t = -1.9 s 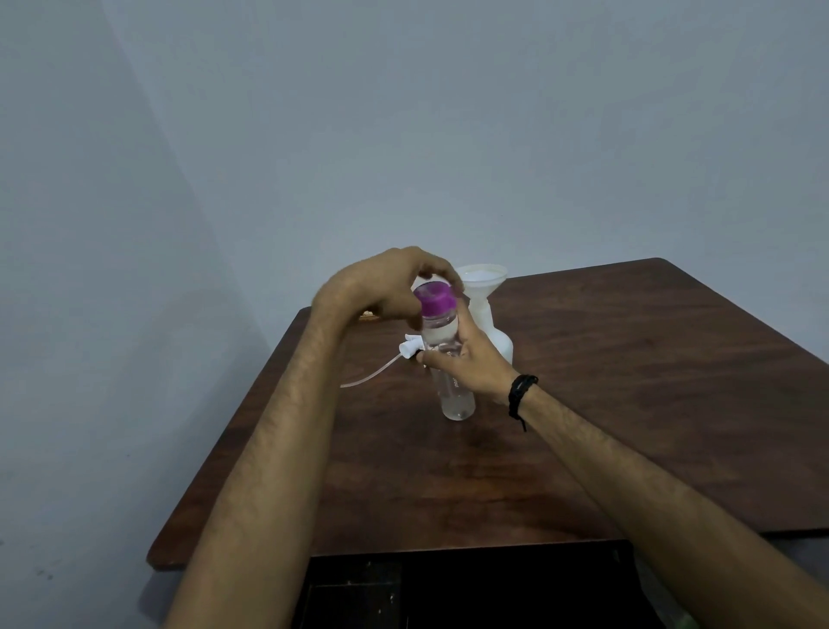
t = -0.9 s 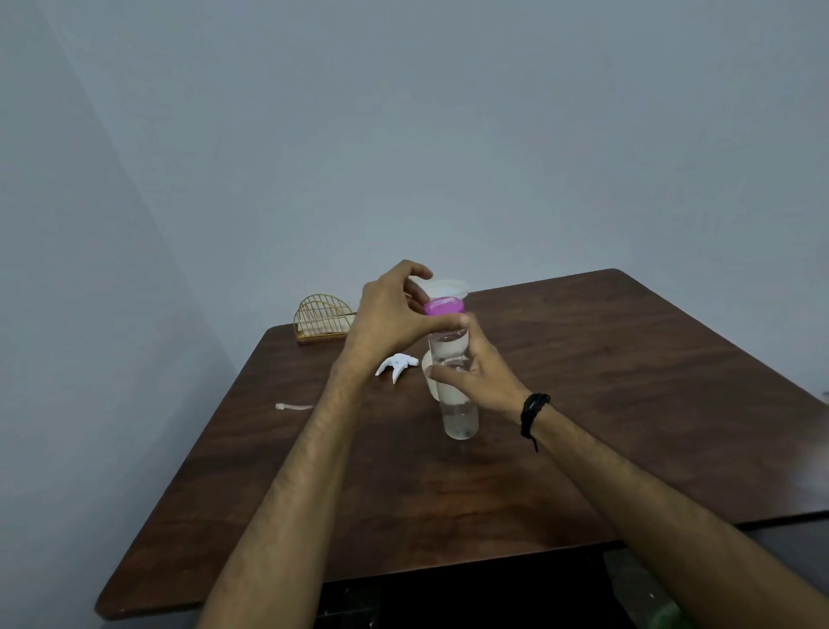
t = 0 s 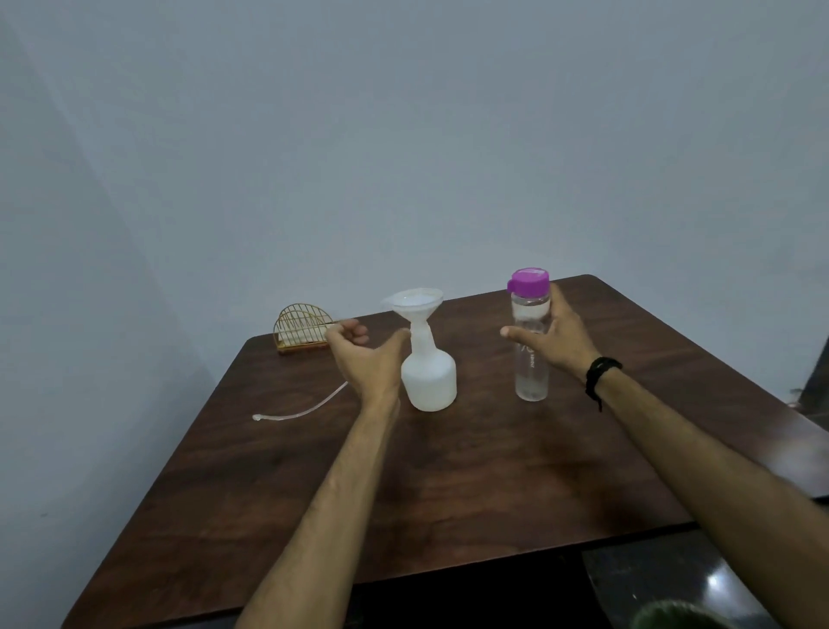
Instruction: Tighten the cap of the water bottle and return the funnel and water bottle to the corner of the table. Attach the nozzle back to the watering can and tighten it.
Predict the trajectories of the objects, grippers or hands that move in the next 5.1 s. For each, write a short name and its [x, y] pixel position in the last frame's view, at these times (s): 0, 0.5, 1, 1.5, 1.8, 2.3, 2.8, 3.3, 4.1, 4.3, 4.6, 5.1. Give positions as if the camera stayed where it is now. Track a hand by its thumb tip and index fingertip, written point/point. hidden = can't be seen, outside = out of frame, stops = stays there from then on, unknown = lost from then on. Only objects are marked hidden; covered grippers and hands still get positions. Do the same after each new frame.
clear water bottle: [531, 345] [530, 341] [558, 331] [590, 328] [600, 320] [590, 272] [577, 253] stops
purple bottle cap: [528, 281] [525, 277] [558, 268] [601, 261] [606, 258] [594, 221] [580, 208] stops
white plastic funnel: [416, 303] [419, 294] [494, 289] [533, 371] [530, 361] [537, 314] [534, 293] stops
white trigger spray nozzle with tube: [367, 370] [367, 370] [367, 370] [367, 370] [367, 370] [367, 370] [367, 370] [367, 370] [367, 370] [367, 370] [373, 368] [345, 267]
left hand: [408, 330]/[362, 322] [429, 313]/[428, 325] [482, 304]/[478, 310] [540, 356]/[521, 360] [552, 373]/[523, 354] [551, 321]/[524, 311] [548, 299]/[516, 292] [550, 336]/[524, 322] [383, 411]/[384, 396] [345, 385]/[330, 364] [366, 372]/[359, 375] [342, 291]/[348, 294]
right hand: [501, 332]/[523, 290] [500, 327]/[522, 291] [528, 314]/[553, 282] [559, 328]/[588, 302] [570, 356]/[598, 332] [569, 305]/[593, 289] [561, 284]/[583, 270] [558, 306]/[574, 299] [444, 362]/[455, 351] [413, 379]/[438, 347] [412, 382]/[437, 345] [422, 362]/[450, 332]

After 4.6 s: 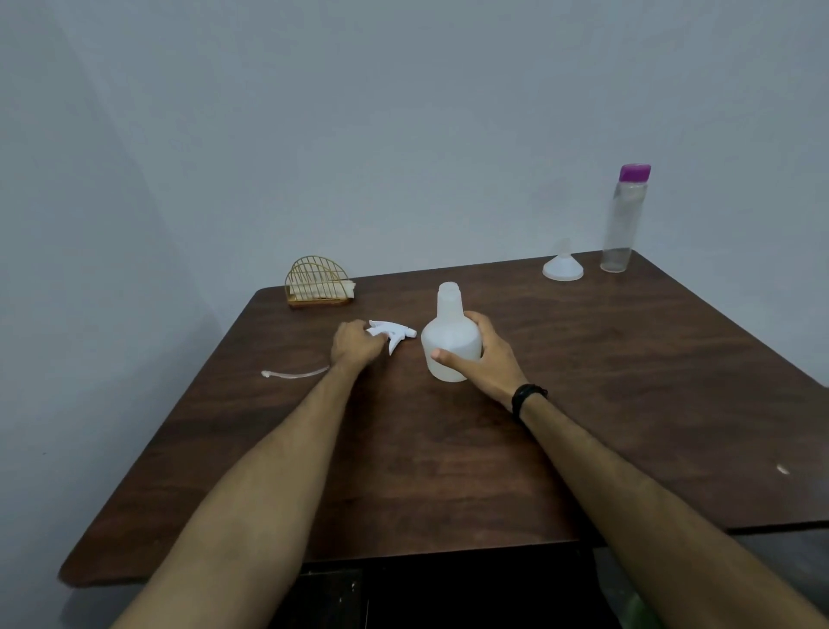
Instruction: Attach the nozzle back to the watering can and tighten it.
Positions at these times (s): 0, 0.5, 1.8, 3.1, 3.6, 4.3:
white trigger spray nozzle with tube: [390, 332] [368, 219] [374, 70] [449, 272] stops
left hand: [383, 335]/[374, 338] [364, 245]/[371, 250] [400, 101]/[406, 102] [458, 284]/[443, 272] [453, 294]/[450, 277] [456, 288]/[443, 274]
right hand: [435, 351]/[463, 313] [450, 331]/[480, 300] [473, 232]/[468, 221] [440, 312]/[440, 304] [446, 314]/[444, 304] [450, 316]/[448, 308]

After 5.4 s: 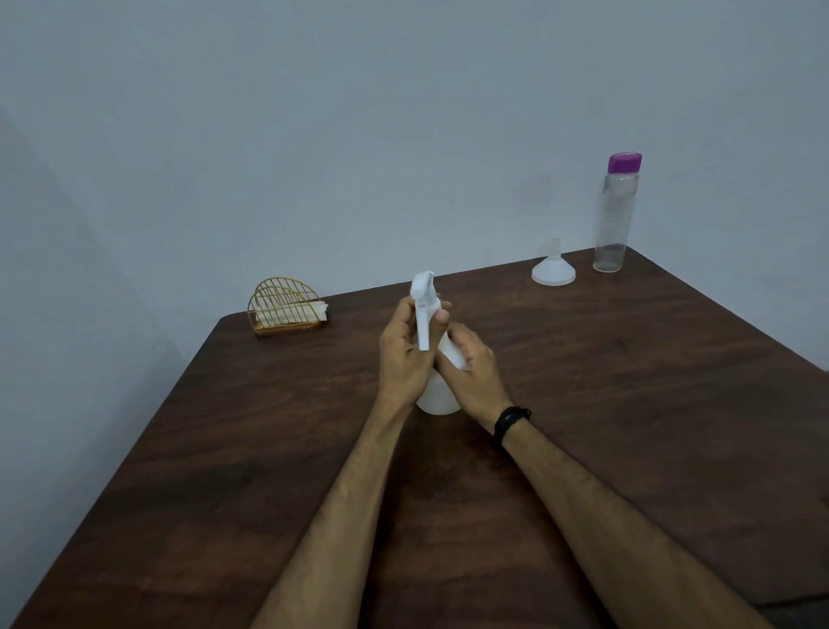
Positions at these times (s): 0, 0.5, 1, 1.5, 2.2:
left hand: [438, 310]/[436, 296] [440, 311]/[439, 300] [429, 308]/[435, 296] [418, 308]/[421, 301] [461, 373]/[435, 349]
right hand: [428, 344]/[428, 337] [428, 342]/[427, 333] [418, 357]/[424, 326] [425, 356]/[421, 329] [440, 329]/[440, 311]

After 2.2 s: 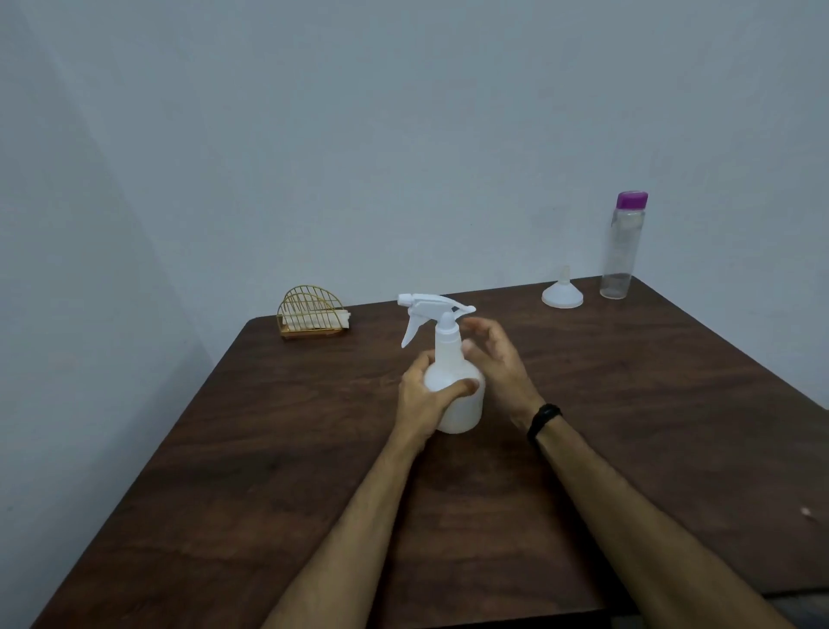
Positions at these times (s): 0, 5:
white spray bottle body: [455, 390] [508, 279]
white trigger spray nozzle with tube: [435, 309] [501, 226]
left hand: [476, 381]/[452, 359] [521, 287]/[491, 265]
right hand: [460, 340]/[459, 324] [520, 306]/[522, 305]

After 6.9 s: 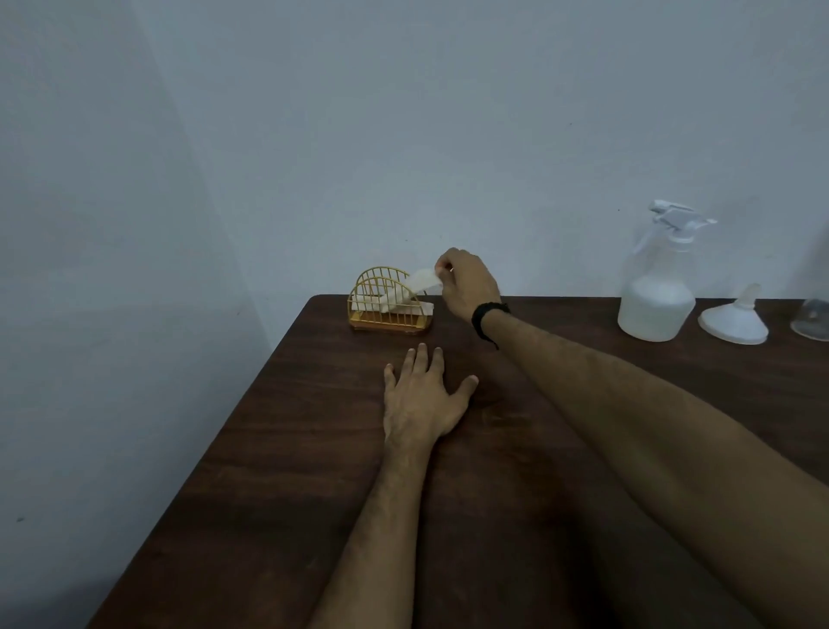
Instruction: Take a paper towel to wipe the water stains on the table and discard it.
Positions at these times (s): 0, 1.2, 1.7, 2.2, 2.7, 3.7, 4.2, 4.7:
white paper towel: [412, 287] [546, 386] [643, 369] [559, 416] [624, 420] [519, 436] [491, 396] [499, 428]
left hand: [473, 373]/[436, 343] [548, 367]/[556, 380] [490, 430]/[467, 393] [491, 429]/[468, 394] [489, 431]/[466, 396] [488, 433]/[467, 396] stops
right hand: [445, 269]/[440, 271] [528, 343]/[526, 354] [669, 362]/[664, 365] [587, 425]/[562, 408] [627, 387]/[593, 392] [520, 430]/[513, 425] [491, 392]/[486, 394] [505, 421]/[490, 419]

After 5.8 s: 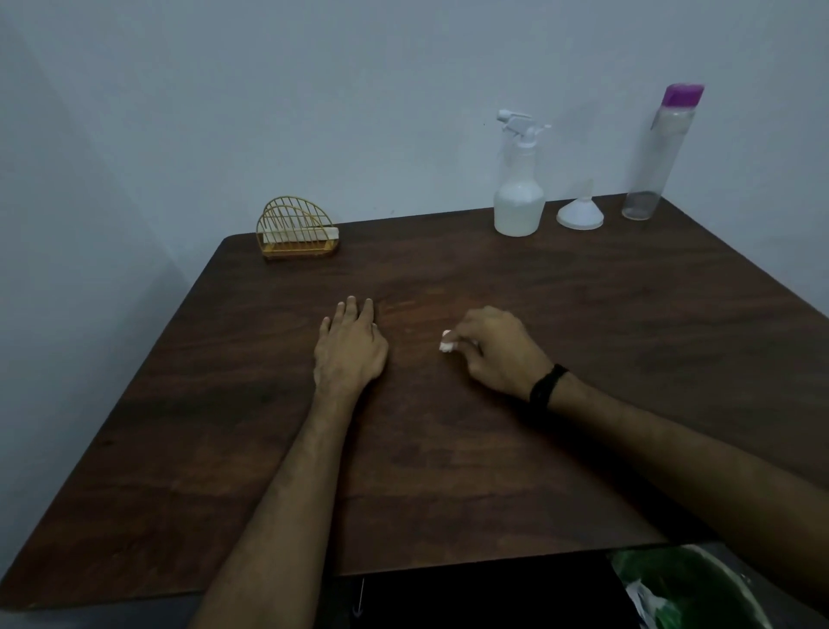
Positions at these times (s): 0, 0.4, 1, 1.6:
white paper towel: [448, 342] [415, 292] [487, 326] [790, 438]
left hand: [372, 323]/[363, 295] [383, 321]/[367, 297] [427, 336]/[391, 309] [712, 466]/[652, 400]
right hand: [461, 345]/[446, 347] [420, 292]/[412, 290] [492, 330]/[480, 320] [806, 440]/[800, 423]

